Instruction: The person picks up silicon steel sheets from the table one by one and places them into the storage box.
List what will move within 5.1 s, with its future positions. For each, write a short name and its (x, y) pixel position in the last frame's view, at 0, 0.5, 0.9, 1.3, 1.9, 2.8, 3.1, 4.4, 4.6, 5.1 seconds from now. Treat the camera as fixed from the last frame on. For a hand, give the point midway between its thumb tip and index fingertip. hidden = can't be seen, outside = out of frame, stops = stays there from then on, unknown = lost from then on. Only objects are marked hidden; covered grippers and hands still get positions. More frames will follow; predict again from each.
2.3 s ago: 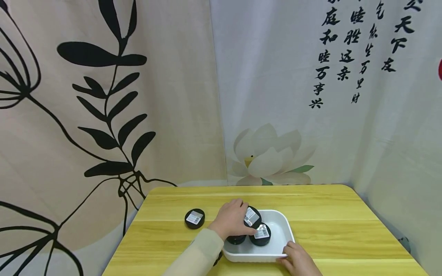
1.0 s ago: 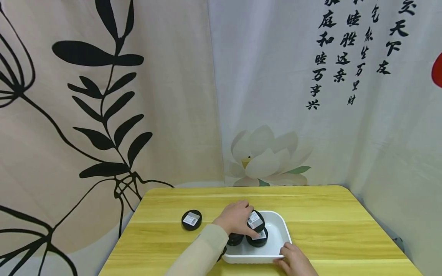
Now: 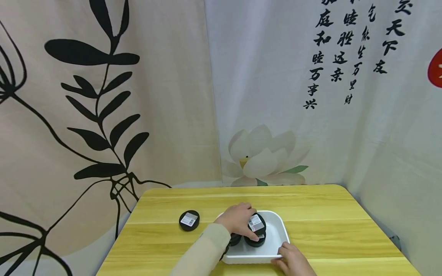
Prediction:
left hand: (253, 226) (254, 229) (253, 231) (253, 233) (253, 233) (253, 228) (246, 229) (233, 231) (231, 231) (221, 226)

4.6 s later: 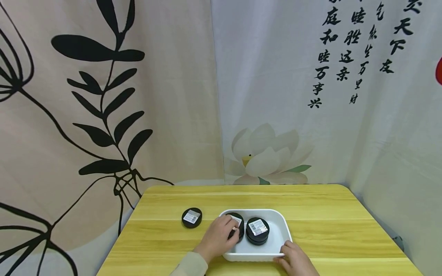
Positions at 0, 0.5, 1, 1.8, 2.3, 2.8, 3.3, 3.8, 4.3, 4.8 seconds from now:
black round silicon steel sheet with white label: (192, 217) (192, 217) (192, 217) (192, 217) (192, 217) (192, 217) (192, 217) (193, 217) (196, 219) (201, 226)
left hand: (233, 229) (224, 224) (216, 222) (203, 220) (198, 220) (193, 219) (189, 217) (190, 216) (193, 217) (197, 223)

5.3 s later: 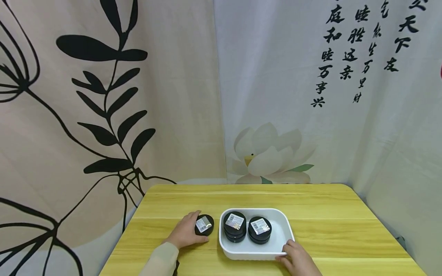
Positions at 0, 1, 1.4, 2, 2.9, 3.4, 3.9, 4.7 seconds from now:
black round silicon steel sheet with white label: (204, 225) (204, 222) (206, 219) (210, 214) (223, 212) (226, 214) (234, 216) (247, 219)
left hand: (201, 223) (203, 220) (205, 218) (210, 212) (222, 210) (224, 212) (233, 215) (246, 219)

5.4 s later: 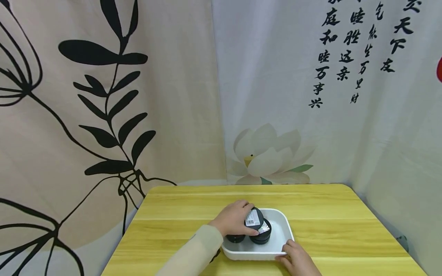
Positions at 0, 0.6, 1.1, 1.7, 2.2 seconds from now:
black round silicon steel sheet with white label: (253, 219) (258, 220) (261, 222) stops
left hand: (252, 218) (257, 221) (260, 224) (259, 227) (260, 229)

